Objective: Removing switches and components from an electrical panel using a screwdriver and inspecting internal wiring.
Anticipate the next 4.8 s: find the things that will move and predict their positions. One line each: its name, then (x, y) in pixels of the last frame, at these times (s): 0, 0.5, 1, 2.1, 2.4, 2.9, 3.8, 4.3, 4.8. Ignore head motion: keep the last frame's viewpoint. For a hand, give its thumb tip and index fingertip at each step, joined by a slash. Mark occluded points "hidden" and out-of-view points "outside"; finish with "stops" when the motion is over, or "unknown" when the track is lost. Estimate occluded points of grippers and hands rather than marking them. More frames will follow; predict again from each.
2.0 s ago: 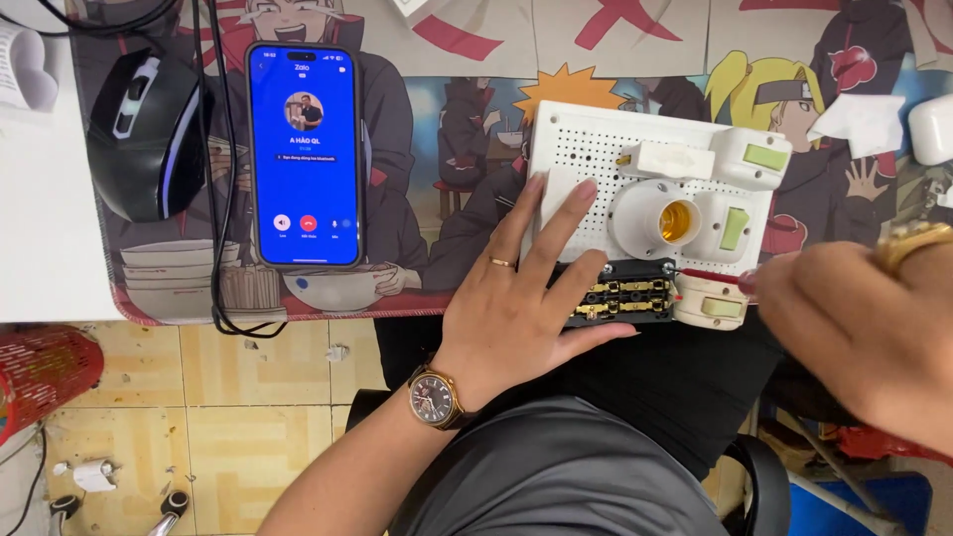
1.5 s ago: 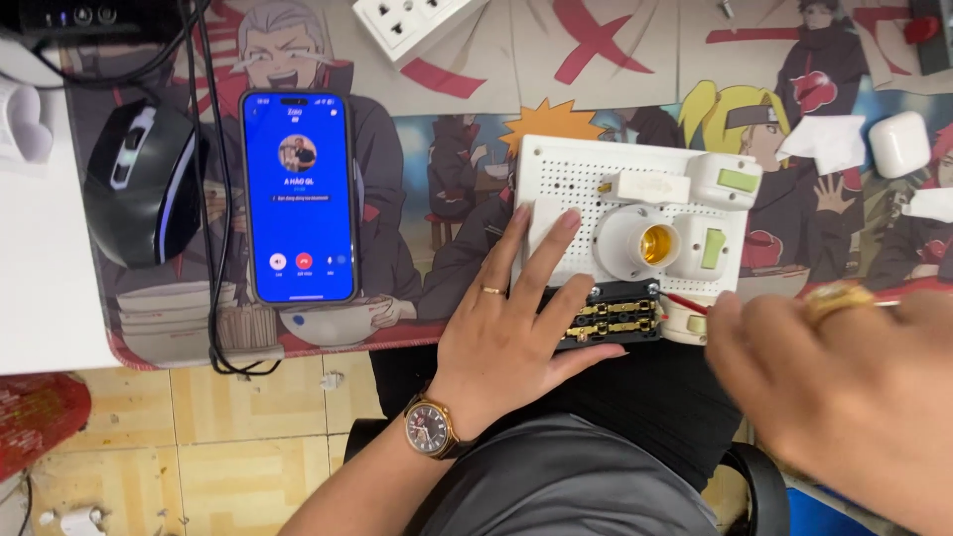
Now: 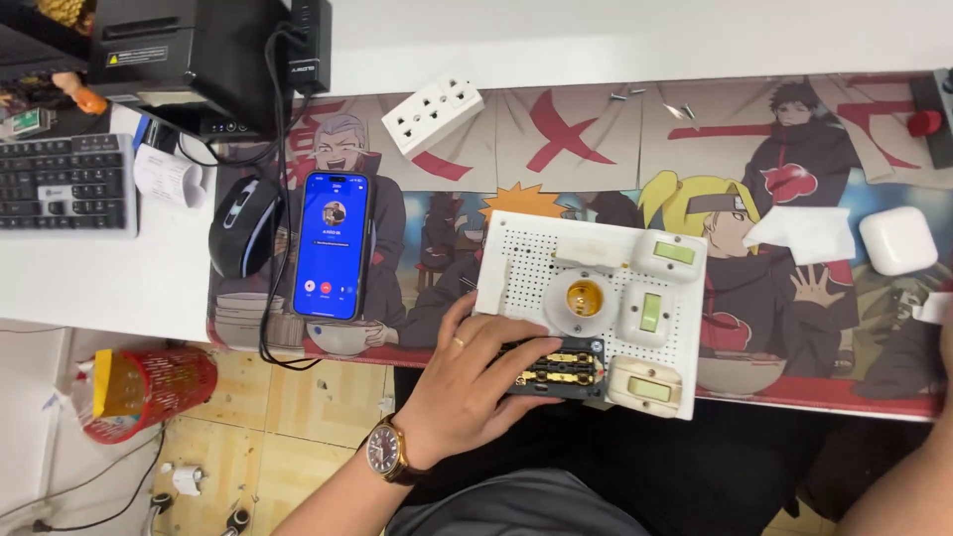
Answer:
white perforated electrical panel with switches: (588, 310) (565, 195) (547, 160) (552, 252) (555, 250) (547, 238) (562, 234) stops
left hand: (558, 396)/(555, 342) (444, 257)/(465, 209) (422, 232)/(456, 194) (463, 276)/(459, 238) (509, 305)/(494, 280) (495, 251)/(494, 251) (514, 250)/(514, 252) (515, 249)/(512, 203) (505, 240)/(509, 240)

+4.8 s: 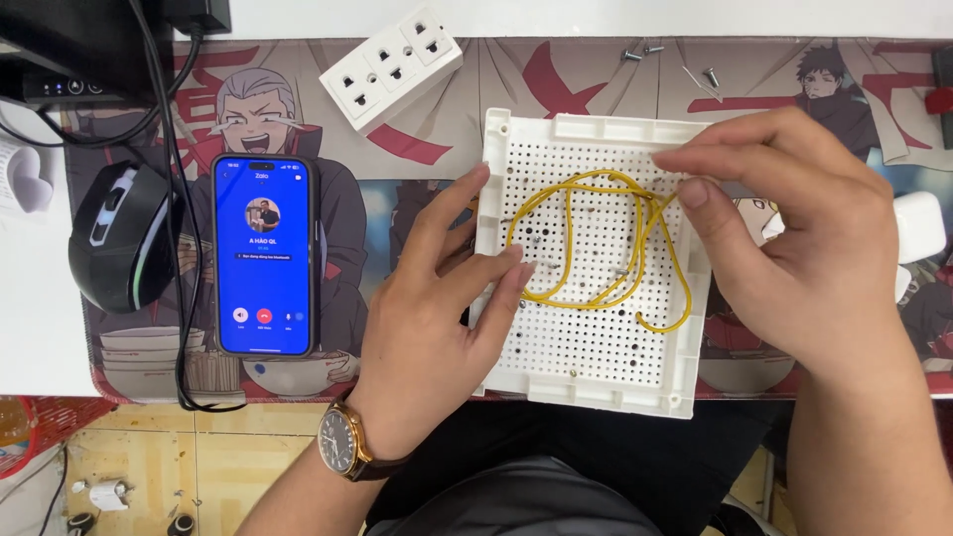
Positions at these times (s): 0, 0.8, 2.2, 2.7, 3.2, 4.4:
white perforated electrical panel with switches: (593, 264) (601, 271) (607, 275) (598, 278) (589, 274) (602, 281)
left hand: (523, 272)/(523, 266) (519, 289)/(557, 212) (507, 295)/(554, 241) (506, 297)/(548, 243) (504, 306)/(541, 241) (528, 305)/(554, 239)
right hand: (682, 178)/(662, 161) (679, 210)/(704, 118) (658, 222)/(700, 140) (681, 316)/(726, 187) (664, 310)/(719, 200) (670, 282)/(664, 210)

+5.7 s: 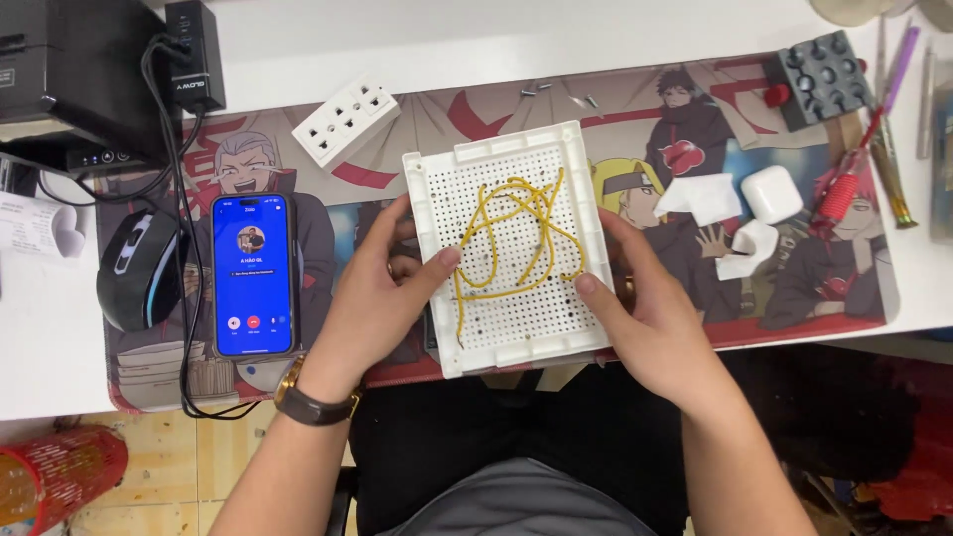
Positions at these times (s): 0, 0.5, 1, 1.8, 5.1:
white perforated electrical panel with switches: (509, 249) (532, 279) (553, 305) (529, 318) (521, 249)
left hand: (451, 253)/(423, 190) (475, 307)/(435, 211) (493, 358)/(422, 258) (516, 325)/(586, 333) (489, 341)/(467, 293)
right hand: (583, 277)/(594, 215) (622, 305)/(626, 244) (630, 326)/(655, 252) (697, 306)/(704, 269) (711, 291)/(708, 313)

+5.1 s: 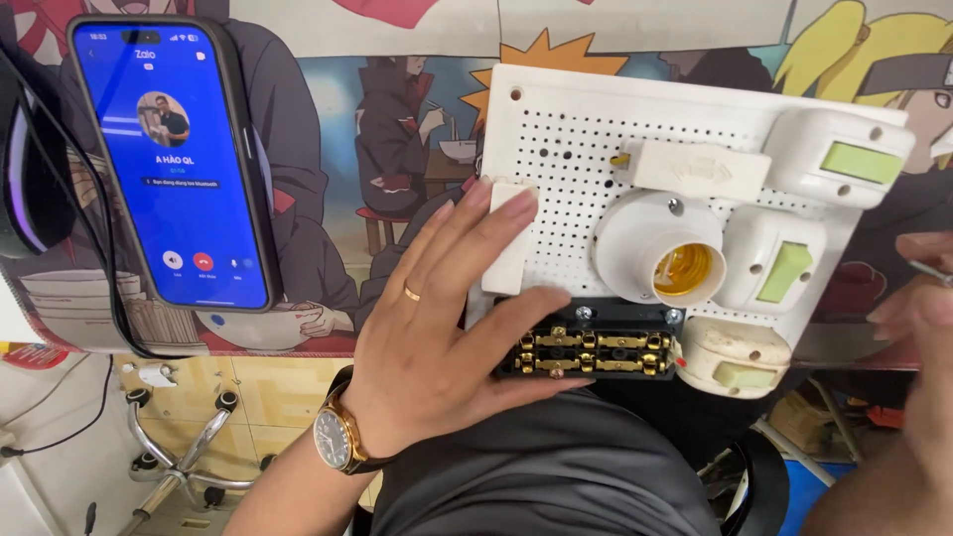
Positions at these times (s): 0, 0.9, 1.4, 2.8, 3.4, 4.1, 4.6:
white perforated electrical panel with switches: (677, 231) (638, 259) (680, 237) (671, 258) (668, 261) (679, 275) (681, 304)
small silver screw: (929, 271) (879, 256) (846, 246) (840, 276) (847, 308) hidden hidden
left hand: (587, 382)/(559, 294) (539, 398)/(521, 268) (542, 384)/(525, 261) (589, 387)/(589, 310) (533, 315)/(471, 249) (592, 393)/(523, 237) (617, 437)/(543, 247)

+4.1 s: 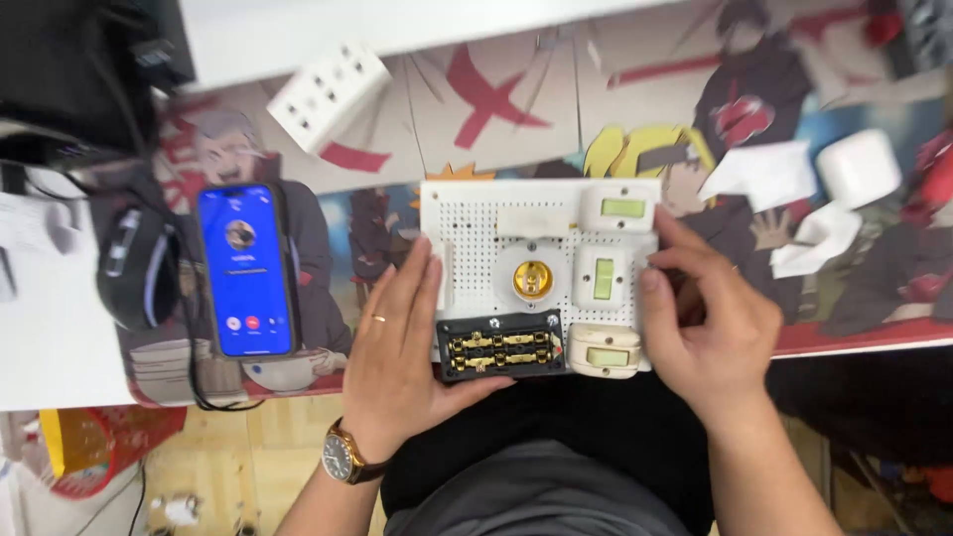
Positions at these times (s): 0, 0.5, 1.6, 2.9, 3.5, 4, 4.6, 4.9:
white perforated electrical panel with switches: (539, 278) (543, 296) (533, 278) (534, 274) (538, 277) (538, 276) (532, 268) (517, 274)
small silver screw: hidden hidden (666, 270) (693, 257) (703, 222) (687, 234) (710, 248) (728, 244)
left hand: (513, 381)/(434, 263) (521, 399)/(441, 263) (445, 322)/(426, 247) (471, 319)/(437, 257) (472, 315)/(441, 256) (468, 314)/(442, 254) stops
right hand: (655, 266)/(658, 263) (655, 276)/(650, 247) (664, 265)/(674, 262) (691, 257)/(708, 252) (721, 221)/(724, 219) (695, 231)/(694, 232) (709, 252)/(716, 244) (727, 250)/(729, 232)

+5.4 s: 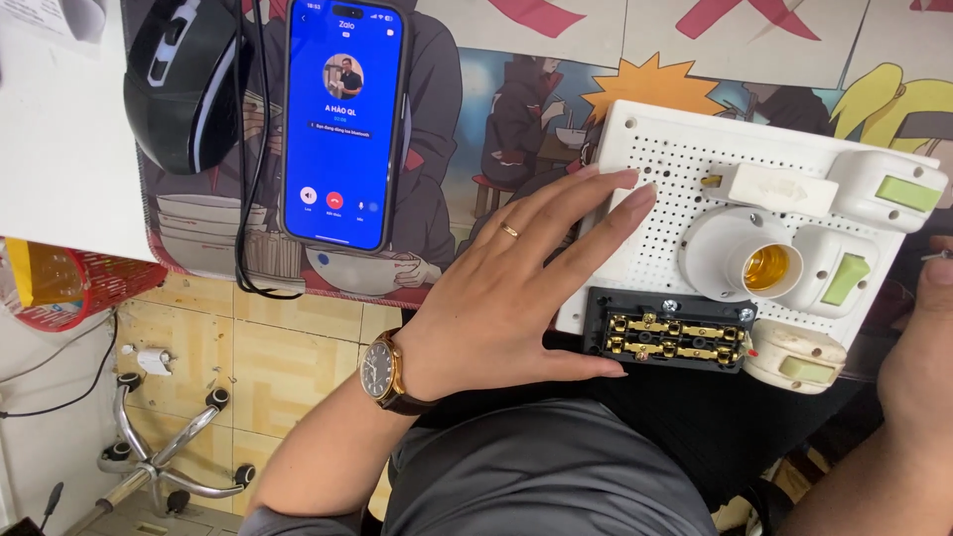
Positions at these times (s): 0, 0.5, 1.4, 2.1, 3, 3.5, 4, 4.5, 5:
white perforated electrical panel with switches: (752, 246) (756, 243) (746, 242) (745, 249) (789, 251) (703, 256) (773, 320) (725, 263) (731, 270)
small silver screw: (938, 255) (932, 261) (938, 256) (941, 272) hidden hidden hidden outside hidden
left hand: (629, 378)/(644, 204) (624, 366)/(640, 207) (635, 365)/(675, 224) (632, 361)/(670, 217) (666, 376)/(683, 214) (678, 384)/(701, 246) (667, 413)/(701, 258) (639, 369)/(664, 218) (656, 382)/(687, 225)
right hand: (942, 266)/(929, 247) (937, 269)/(919, 246) (945, 251)/(952, 248) (952, 271)/outside unknown

